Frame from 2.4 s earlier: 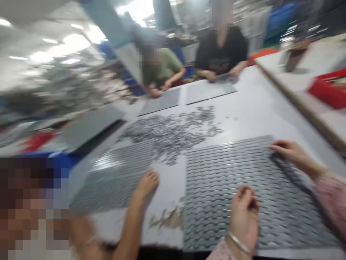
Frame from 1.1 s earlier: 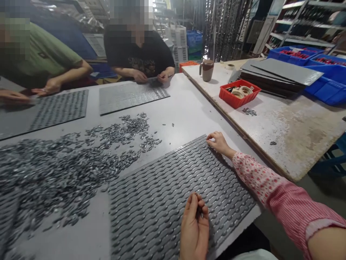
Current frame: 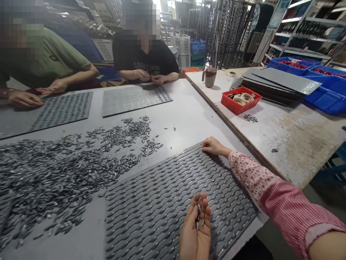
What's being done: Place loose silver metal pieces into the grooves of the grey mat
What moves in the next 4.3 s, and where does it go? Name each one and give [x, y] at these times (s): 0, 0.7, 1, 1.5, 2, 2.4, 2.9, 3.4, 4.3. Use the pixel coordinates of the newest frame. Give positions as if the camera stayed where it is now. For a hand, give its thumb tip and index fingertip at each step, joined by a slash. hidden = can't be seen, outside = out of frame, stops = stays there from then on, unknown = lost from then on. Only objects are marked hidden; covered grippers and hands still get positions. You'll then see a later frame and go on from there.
handful of silver metal pieces: [198, 214] [198, 217] [194, 214] [189, 217] [193, 221] [192, 221] [183, 215] [185, 217] [189, 215]
left hand: [198, 209]/[197, 197] [195, 209]/[195, 197] [188, 207]/[192, 194] [182, 207]/[184, 196] [192, 209]/[192, 202] [190, 208]/[188, 204] [180, 206]/[180, 197] [184, 210]/[183, 203] [189, 212]/[187, 203]
right hand: [203, 149]/[203, 150] [204, 149]/[203, 149] [201, 153]/[200, 154] [187, 195]/[188, 196] [183, 155]/[186, 156] [183, 156]/[188, 156] [179, 176]/[181, 177] [183, 151]/[182, 151] [181, 152]/[181, 153]

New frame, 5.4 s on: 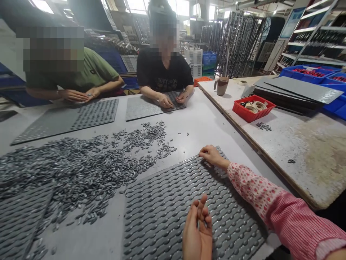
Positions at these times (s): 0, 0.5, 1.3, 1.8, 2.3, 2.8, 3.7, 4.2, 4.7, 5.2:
handful of silver metal pieces: [201, 220] [201, 224] [201, 215] [202, 224] hidden hidden [208, 214] [210, 213] hidden hidden
left hand: [196, 208]/[197, 201] [199, 211]/[198, 206] [200, 213]/[199, 203] [201, 213]/[199, 203] outside/[89, 258] [166, 229]/[167, 234] [206, 211]/[205, 203] [209, 210]/[208, 203] [206, 200]/[204, 197] [207, 205]/[207, 199]

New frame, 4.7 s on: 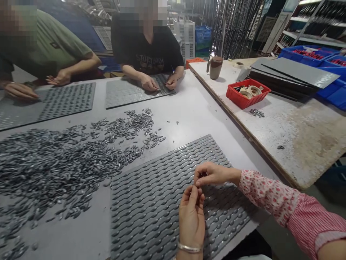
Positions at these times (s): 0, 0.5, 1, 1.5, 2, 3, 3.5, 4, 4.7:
handful of silver metal pieces: hidden hidden hidden hidden hidden hidden hidden [144, 208] [196, 197]
left hand: [194, 189]/[192, 187] [195, 194]/[196, 189] [194, 190]/[194, 189] [196, 194]/[197, 192] [160, 194]/[161, 193] [68, 187]/[71, 186] [35, 214]/[50, 206] [143, 196]/[145, 191] [189, 186]/[195, 185]
right hand: [196, 186]/[197, 186] [198, 143]/[198, 144] [199, 189]/[196, 185] [206, 139]/[207, 140] [207, 141]/[209, 141] unknown

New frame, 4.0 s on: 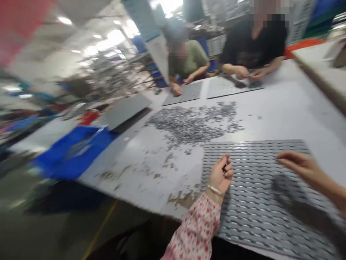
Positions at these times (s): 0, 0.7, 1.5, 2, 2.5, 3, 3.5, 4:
handful of silver metal pieces: [225, 165] [269, 186] [267, 191] [266, 191] [263, 186] [265, 189] [263, 186] [265, 185]
left hand: [227, 158]/[228, 156] [263, 173]/[270, 175] [266, 180]/[268, 177] [265, 176]/[264, 173] [262, 177]/[265, 174] [264, 176]/[268, 177] [263, 175]/[264, 170] [264, 172]/[264, 173]
right hand: [276, 166]/[272, 166] [282, 169]/[279, 172] [299, 145]/[299, 143] [273, 173]/[273, 175] [294, 134]/[290, 135] [287, 138]/[285, 139] [276, 162]/[274, 162] [270, 168]/[272, 170]

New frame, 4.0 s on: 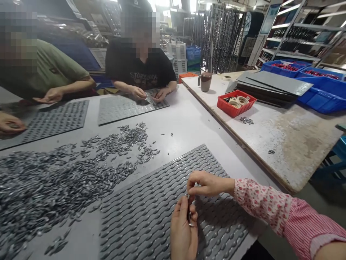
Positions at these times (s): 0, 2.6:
left hand: [186, 199]/[187, 199] outside
right hand: [188, 193]/[191, 193] [221, 155]/[220, 154]

